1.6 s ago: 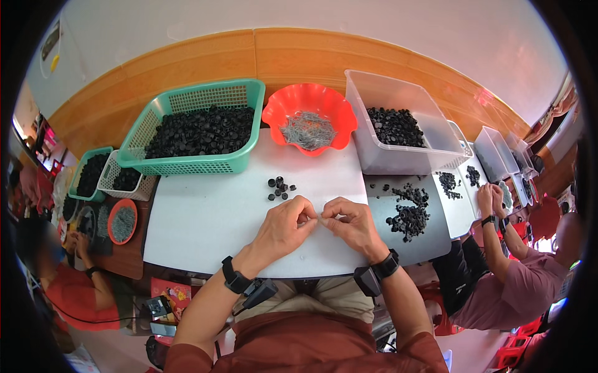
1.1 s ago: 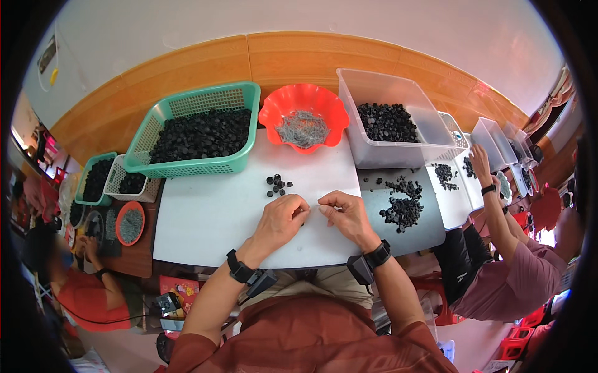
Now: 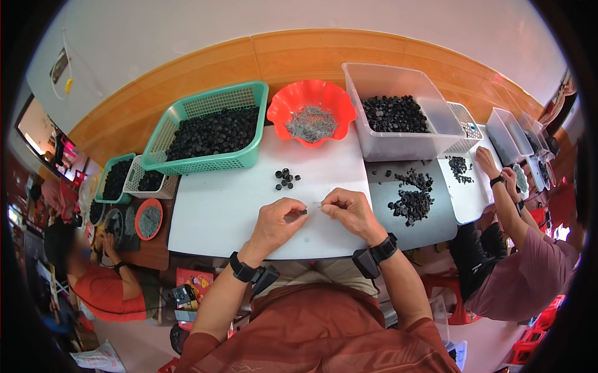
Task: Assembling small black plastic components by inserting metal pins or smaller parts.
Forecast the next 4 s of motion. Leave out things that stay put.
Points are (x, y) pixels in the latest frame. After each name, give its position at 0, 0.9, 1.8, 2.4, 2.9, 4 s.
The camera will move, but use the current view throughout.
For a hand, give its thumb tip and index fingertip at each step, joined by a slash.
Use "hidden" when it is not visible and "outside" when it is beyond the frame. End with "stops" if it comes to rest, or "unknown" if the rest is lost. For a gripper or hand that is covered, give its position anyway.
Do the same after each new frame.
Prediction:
small black plastic insert: (305, 212) (312, 213) (314, 214) (316, 210) (317, 205) (327, 198)
left hand: (305, 217)/(304, 208) (316, 219)/(312, 207) (313, 220)/(314, 210) (316, 212)/(313, 204) (313, 208)/(314, 202) (309, 198)/(309, 195)

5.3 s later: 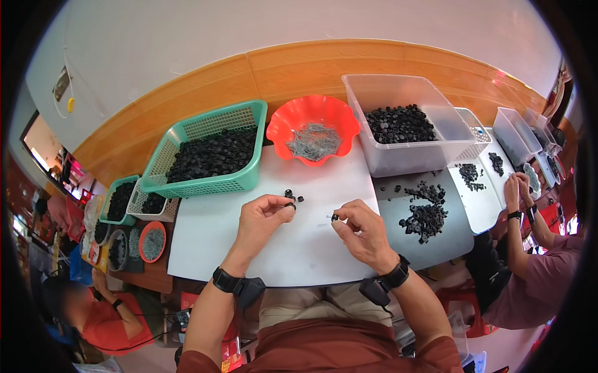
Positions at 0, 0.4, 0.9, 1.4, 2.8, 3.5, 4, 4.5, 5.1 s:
round black plastic cap: (291, 205) (306, 218) (312, 220) (315, 220) (325, 223) (326, 224) stops
left hand: (291, 212)/(290, 204) (301, 219)/(304, 212) (306, 222)/(311, 212) (306, 220)/(312, 212) (317, 225)/(322, 219) (320, 225)/(324, 218) (322, 226)/(327, 219) stops

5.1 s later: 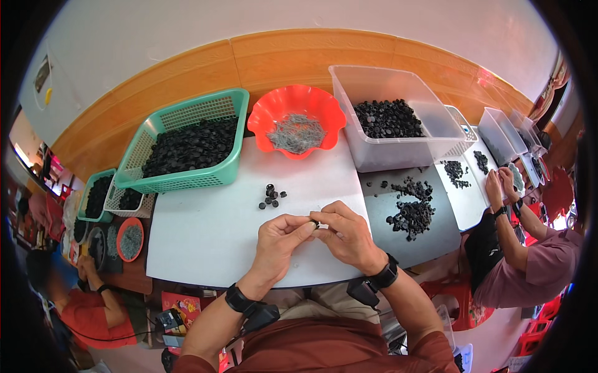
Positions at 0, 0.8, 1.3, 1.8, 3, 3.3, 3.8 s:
small black plastic insert: (263, 205) (263, 205) (263, 205) (263, 205) (269, 209) (269, 213) (290, 223)
left hand: (308, 225)/(311, 219) (313, 229)/(310, 223) (272, 212)/(268, 205) (257, 208)/(253, 195) (269, 216)/(268, 205) (267, 220)/(270, 210) (289, 230)/(288, 220)

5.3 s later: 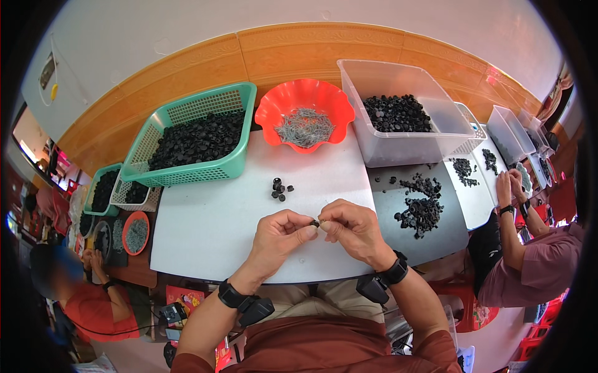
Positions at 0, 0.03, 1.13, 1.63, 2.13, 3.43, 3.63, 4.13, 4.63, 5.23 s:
small black plastic insert: (315, 224) (315, 224) (315, 225) (315, 226) (312, 226) (320, 220) (324, 215) (329, 211) stops
round black plastic cap: (277, 182) (277, 182) (277, 182) (277, 182) (277, 182) (277, 182) (277, 182) (275, 182) (271, 186) (279, 204)
left hand: (312, 231)/(312, 223) (311, 230)/(312, 223) (308, 228)/(310, 222) (308, 227)/(311, 225) (303, 221)/(310, 219) (310, 220)/(314, 214) (287, 202)/(288, 196) (270, 188)/(277, 178) (271, 195)/(273, 182) (282, 212)/(281, 200)
right hand: (323, 225)/(320, 222) (323, 225)/(320, 222) (316, 236)/(314, 217) (313, 238)/(315, 220) (316, 235)/(312, 216) (320, 229)/(321, 214) (325, 222)/(326, 209) (327, 219)/(330, 206) stops

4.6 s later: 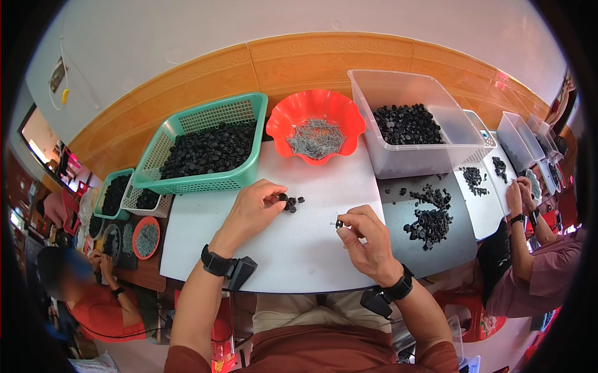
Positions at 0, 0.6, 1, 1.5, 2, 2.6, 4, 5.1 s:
small black plastic insert: (339, 224) (341, 223) (340, 224) (338, 225) (335, 228) (328, 234) hidden hidden
round black plastic cap: (282, 197) (289, 215) (301, 222) (308, 227) (310, 230) (318, 234) (325, 235) (325, 236)
left hand: (282, 205)/(284, 192) (293, 223)/(292, 211) (303, 227)/(303, 218) (300, 228)/(306, 217) (302, 230)/(308, 222) (308, 235)/(315, 224) (316, 237)/(320, 229) (317, 239)/(323, 230)
right hand: (337, 231)/(341, 218) (339, 230)/(342, 218) (338, 231)/(341, 219) (336, 233)/(339, 221) (335, 236)/(336, 223) (330, 241)/(329, 228) (333, 245)/(327, 229) (338, 244)/(327, 230)

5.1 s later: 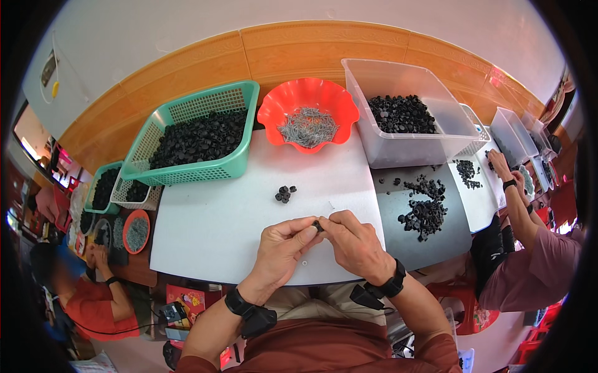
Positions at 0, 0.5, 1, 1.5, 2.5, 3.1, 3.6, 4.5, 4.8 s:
round black plastic cap: (318, 226) (321, 230) (321, 229) (322, 232) (321, 230) (326, 234) (293, 221) (326, 227) (328, 229)
thin metal pin: (332, 205) (332, 205) (332, 205) (332, 205) (332, 205) (331, 204) (331, 200) (329, 219) (332, 219)
left hand: (310, 230)/(315, 220) (315, 234)/(322, 224) (312, 233)/(318, 225) (313, 233)/(314, 226) (315, 234)/(317, 222) (323, 238)/(323, 229) (291, 227)/(291, 216) (322, 218)/(328, 218) (325, 220)/(332, 219)
right hand: (332, 234)/(320, 220) (325, 236)/(326, 225) (321, 239)/(320, 220) (319, 243)/(318, 224) (340, 210)/(343, 198) (337, 209)/(338, 209) (339, 205)/(341, 204) (333, 225)/(333, 217) (334, 221)/(334, 215)

